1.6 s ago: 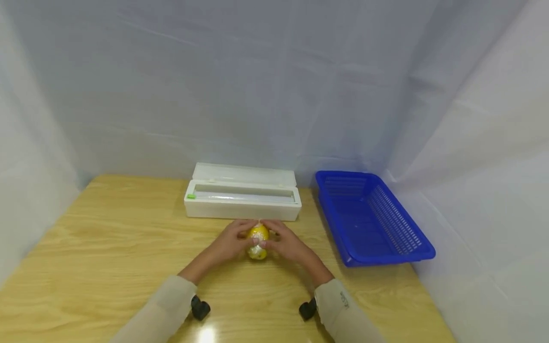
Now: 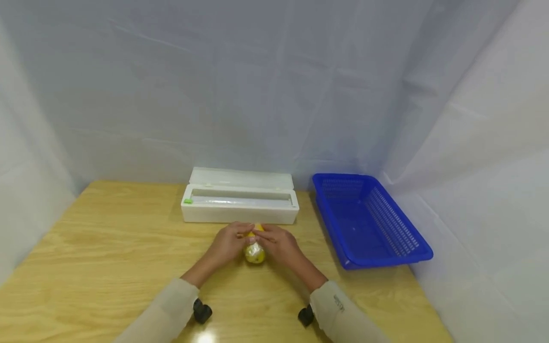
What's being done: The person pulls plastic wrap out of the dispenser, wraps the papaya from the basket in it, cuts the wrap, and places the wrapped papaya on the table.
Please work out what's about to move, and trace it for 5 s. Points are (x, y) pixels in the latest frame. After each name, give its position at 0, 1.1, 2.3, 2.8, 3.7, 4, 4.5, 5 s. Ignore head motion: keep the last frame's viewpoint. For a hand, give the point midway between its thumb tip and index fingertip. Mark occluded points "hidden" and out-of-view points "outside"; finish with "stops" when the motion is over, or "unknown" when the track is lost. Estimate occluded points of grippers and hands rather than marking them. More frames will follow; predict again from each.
left hand: (250, 230) (237, 231) (246, 234) (241, 237) (242, 237) (243, 240) stops
right hand: (250, 233) (251, 234) (250, 239) (251, 242) (249, 240) (250, 241) stops

